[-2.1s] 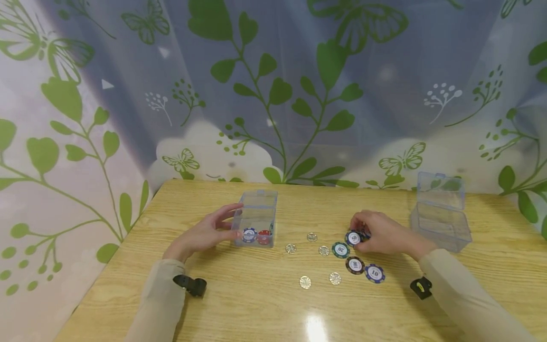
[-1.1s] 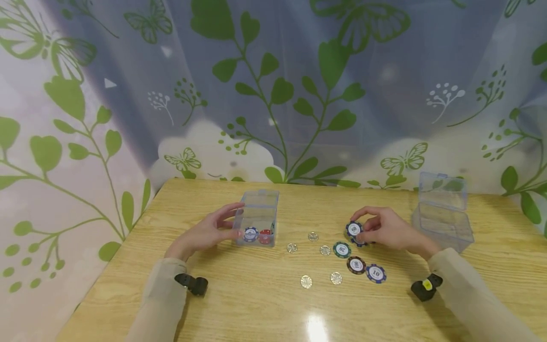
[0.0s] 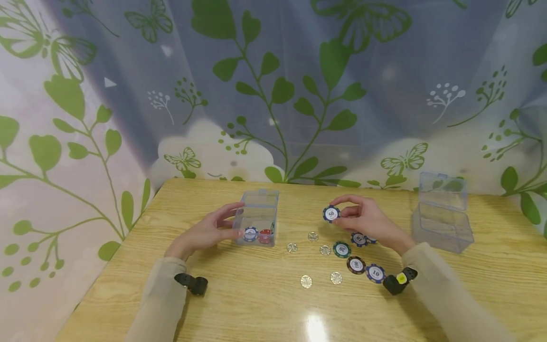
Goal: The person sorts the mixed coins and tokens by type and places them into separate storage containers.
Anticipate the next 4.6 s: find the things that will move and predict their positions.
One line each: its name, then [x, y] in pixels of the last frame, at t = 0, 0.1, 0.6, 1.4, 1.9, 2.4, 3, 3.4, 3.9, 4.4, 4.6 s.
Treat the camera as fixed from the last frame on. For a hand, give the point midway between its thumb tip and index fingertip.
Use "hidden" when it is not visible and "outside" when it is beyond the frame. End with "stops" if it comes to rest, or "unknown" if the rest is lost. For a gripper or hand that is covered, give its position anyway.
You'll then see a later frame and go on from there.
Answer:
dark blue poker chip: [331, 214] [327, 213] [307, 213] [275, 213] [266, 220] [256, 231] stops
right hand: [329, 212] [325, 211] [307, 211] [276, 211] [269, 213] [272, 213] [282, 215] [286, 222] [304, 230] [322, 234] [328, 235]

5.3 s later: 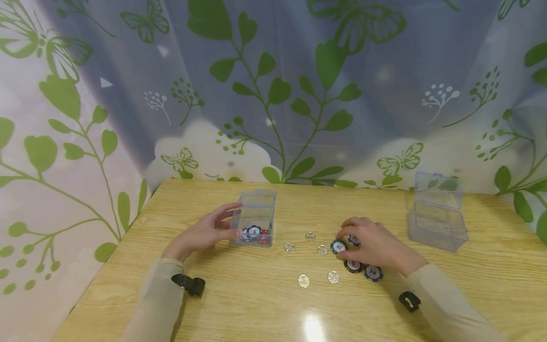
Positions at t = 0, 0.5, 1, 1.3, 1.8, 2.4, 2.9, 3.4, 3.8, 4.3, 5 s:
green poker chip: [338, 247] [337, 245] [335, 242] [334, 239] [330, 227] [313, 223] [298, 220] [287, 217] [278, 216] [271, 218] [267, 227]
right hand: [334, 244] [332, 241] [330, 240] [330, 237] [326, 226] [311, 221] [296, 218] [286, 216] [278, 215] [270, 216] [271, 220]

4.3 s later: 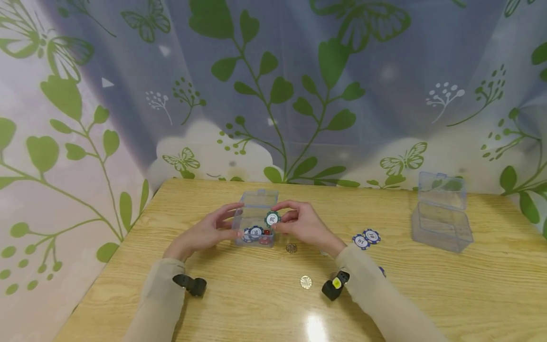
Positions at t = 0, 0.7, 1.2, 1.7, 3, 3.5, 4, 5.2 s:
right hand: [272, 216] [273, 220] [277, 218] [279, 230] [303, 232] [313, 232] [324, 227] [354, 231]

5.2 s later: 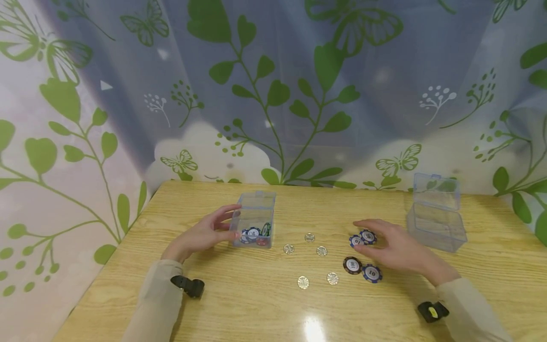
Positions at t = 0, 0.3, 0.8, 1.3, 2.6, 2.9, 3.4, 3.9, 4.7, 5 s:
blue and white poker chip: [368, 237] [368, 237] [368, 237] [368, 236] [374, 236] [372, 237] [374, 237] [371, 235] [362, 221] [355, 220]
right hand: [350, 231] [355, 230] [359, 232] [357, 232] [360, 235] [363, 234] [365, 234] [365, 229] [359, 215] [352, 214]

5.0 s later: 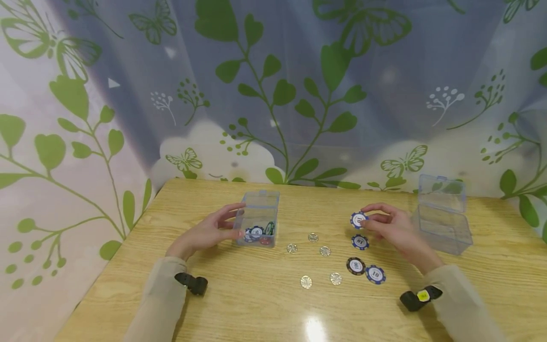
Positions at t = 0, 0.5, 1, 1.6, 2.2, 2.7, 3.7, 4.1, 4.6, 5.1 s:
blue and white poker chip: [359, 220] [345, 219] [331, 215] [313, 214] [293, 217] [280, 218] [270, 224] [268, 231] stops
right hand: [356, 215] [343, 213] [330, 210] [313, 210] [295, 212] [283, 213] [273, 217] [273, 216] [286, 215] [291, 225]

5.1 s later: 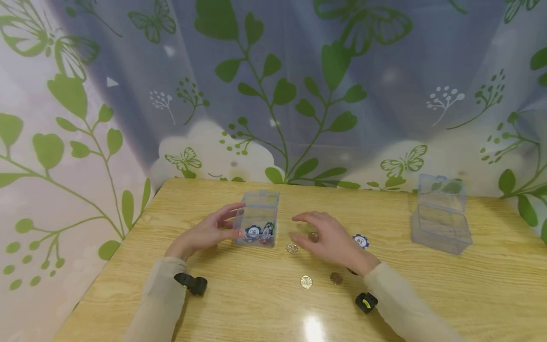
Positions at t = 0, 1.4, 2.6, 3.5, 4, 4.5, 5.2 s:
black poker chip: [352, 272] hidden [358, 266] [357, 266] [358, 265] [354, 261] [354, 257]
right hand: [291, 225] [323, 237] [349, 260] [347, 262] [348, 261] [347, 257] [347, 252]

